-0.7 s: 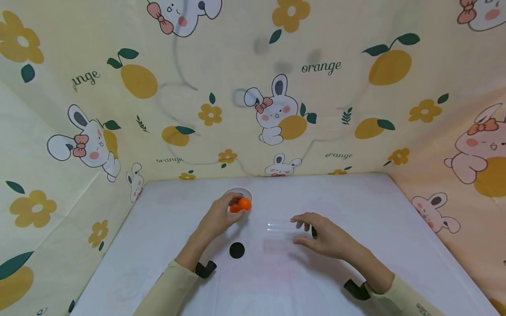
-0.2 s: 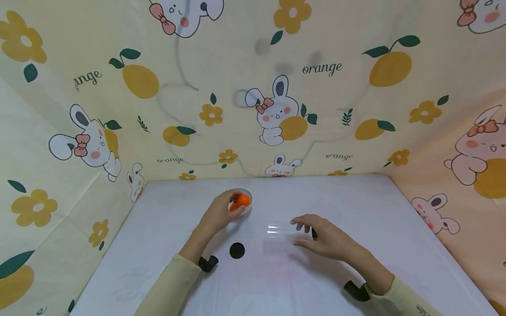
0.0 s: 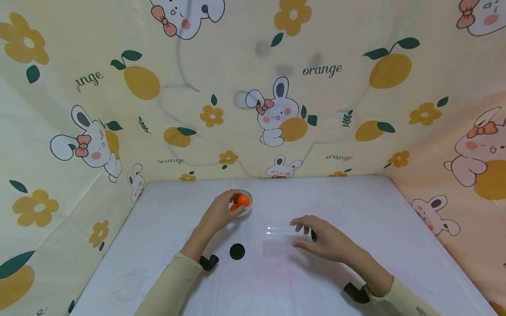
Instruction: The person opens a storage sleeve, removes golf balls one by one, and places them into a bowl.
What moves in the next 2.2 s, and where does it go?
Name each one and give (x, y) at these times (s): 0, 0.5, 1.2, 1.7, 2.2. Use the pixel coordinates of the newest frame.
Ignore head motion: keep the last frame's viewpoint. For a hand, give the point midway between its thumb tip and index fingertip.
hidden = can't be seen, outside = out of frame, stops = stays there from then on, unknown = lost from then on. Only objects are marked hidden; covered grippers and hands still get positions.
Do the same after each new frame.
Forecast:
left hand: (249, 202) (247, 200) (245, 208) (245, 216) (245, 222)

